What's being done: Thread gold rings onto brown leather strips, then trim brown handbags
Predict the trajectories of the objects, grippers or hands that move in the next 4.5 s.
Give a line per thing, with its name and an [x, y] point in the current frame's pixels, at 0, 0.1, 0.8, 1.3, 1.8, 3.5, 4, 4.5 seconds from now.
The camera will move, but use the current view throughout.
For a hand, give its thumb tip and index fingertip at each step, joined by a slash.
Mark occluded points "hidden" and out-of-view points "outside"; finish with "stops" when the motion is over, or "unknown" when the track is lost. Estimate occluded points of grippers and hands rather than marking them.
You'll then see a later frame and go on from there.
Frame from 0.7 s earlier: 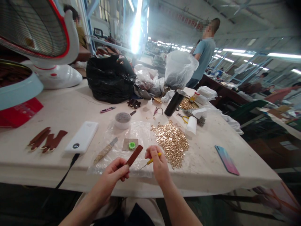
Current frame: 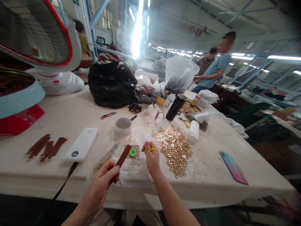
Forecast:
yellow-handled awl: [149, 150] [147, 150] [149, 151] [152, 158] [155, 163] hidden hidden [136, 163]
brown leather strip: [124, 156] [124, 156] [123, 157] [129, 156] [129, 161] [46, 140] [55, 145] [55, 145]
left hand: [120, 166]/[116, 172] [121, 167]/[116, 172] [121, 169]/[117, 173] [127, 170]/[123, 175] [124, 175]/[120, 179] [47, 145]/[49, 140] unknown
right hand: [146, 142]/[143, 150] [146, 142]/[143, 150] [147, 142]/[144, 149] [160, 145]/[153, 155] [159, 152]/[152, 158] unknown

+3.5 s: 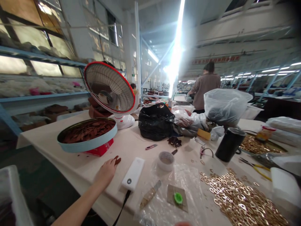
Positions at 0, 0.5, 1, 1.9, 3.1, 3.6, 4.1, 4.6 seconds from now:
yellow-handled awl: hidden hidden [192, 212] [226, 208] outside outside outside outside
brown leather strip: hidden hidden [107, 126] [178, 209] [171, 205] [169, 212] [169, 215] [173, 222]

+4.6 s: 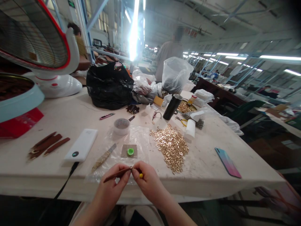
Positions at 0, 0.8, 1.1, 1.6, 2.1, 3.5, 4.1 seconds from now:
yellow-handled awl: [141, 176] [143, 178] [144, 175] [141, 171] [146, 147] [144, 148] [143, 155]
brown leather strip: [117, 174] [128, 166] [136, 166] [138, 160] [123, 152] [121, 151] [127, 153]
left hand: [130, 171]/[131, 172] [131, 177]/[135, 178] [135, 178]/[135, 179] [133, 172]/[132, 176] [120, 160]/[119, 166] [119, 162]/[117, 166] [123, 164]/[122, 169]
right hand: [133, 170]/[133, 175] [133, 176]/[134, 176] [135, 173]/[137, 175] [133, 166]/[132, 171] [147, 138]/[144, 145] [144, 140]/[141, 147] [150, 143]/[144, 152]

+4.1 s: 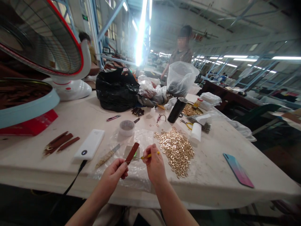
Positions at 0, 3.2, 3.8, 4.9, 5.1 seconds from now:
yellow-handled awl: [148, 156] [134, 174] [169, 153] [149, 175] [147, 175]
brown leather strip: [132, 154] [73, 144] stops
brown leather strip: hidden [119, 161] [139, 168] [119, 158] [118, 160]
left hand: [128, 163]/[127, 169] [117, 166]/[117, 165] [144, 169]/[141, 172] [132, 162]/[130, 164] [132, 162]/[129, 163]
right hand: [155, 144]/[148, 152] [123, 166]/[120, 171] [169, 152]/[167, 151] [142, 172]/[142, 172] [140, 170]/[140, 172]

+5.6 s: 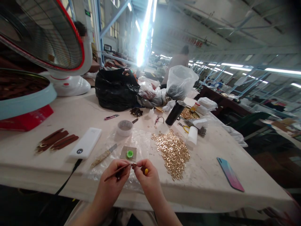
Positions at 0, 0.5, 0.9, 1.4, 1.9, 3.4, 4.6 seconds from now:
yellow-handled awl: [146, 171] [146, 176] [143, 176] [141, 177] [141, 186] [153, 165] [145, 151]
brown leather strip: [117, 171] [113, 171] [116, 167] [118, 166] [123, 165] [131, 159] [122, 153]
brown leather strip: [120, 168] [120, 170] [120, 172] [121, 173] hidden [115, 169] [108, 164]
left hand: [128, 168]/[128, 168] [128, 168]/[125, 170] [130, 169]/[128, 172] [131, 170]/[129, 175] [134, 176]/[133, 180] [126, 170]/[121, 172] [119, 162]/[115, 164]
right hand: [135, 167]/[137, 169] [135, 168]/[134, 172] [133, 172]/[133, 175] [132, 172]/[134, 178] [130, 184]/[128, 182] [166, 151]/[158, 159] [143, 143]/[141, 150]

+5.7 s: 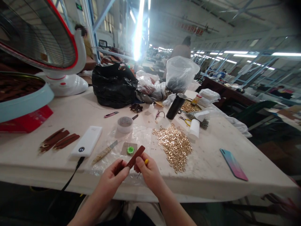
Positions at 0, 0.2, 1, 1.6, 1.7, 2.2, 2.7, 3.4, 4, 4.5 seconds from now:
yellow-handled awl: [146, 163] [144, 162] [136, 167] [129, 174] [138, 167] [159, 143] [162, 144] [142, 165] [143, 172] [145, 174]
brown leather strip: [136, 157] [135, 157] [78, 138] [69, 141] stops
brown leather strip: [119, 169] [118, 169] [58, 152] [101, 154] [122, 162] [123, 163] [121, 165] [115, 160] [115, 167] [119, 167]
left hand: [129, 168]/[125, 171] [131, 169]/[126, 172] [72, 148]/[71, 152] [97, 144]/[106, 149] [126, 159]/[129, 159] [130, 164]/[129, 163] [131, 167]/[129, 166] [130, 160]/[129, 161] [128, 165]/[127, 165] [131, 166]/[130, 167]
right hand: [139, 156]/[136, 162] [136, 156]/[136, 164] [123, 162]/[123, 161] [122, 174]/[122, 173] [137, 165]/[137, 162] [160, 143]/[160, 143] [163, 146]/[161, 146] [136, 161]/[133, 162] [133, 168]/[135, 173] [135, 168]/[136, 176]

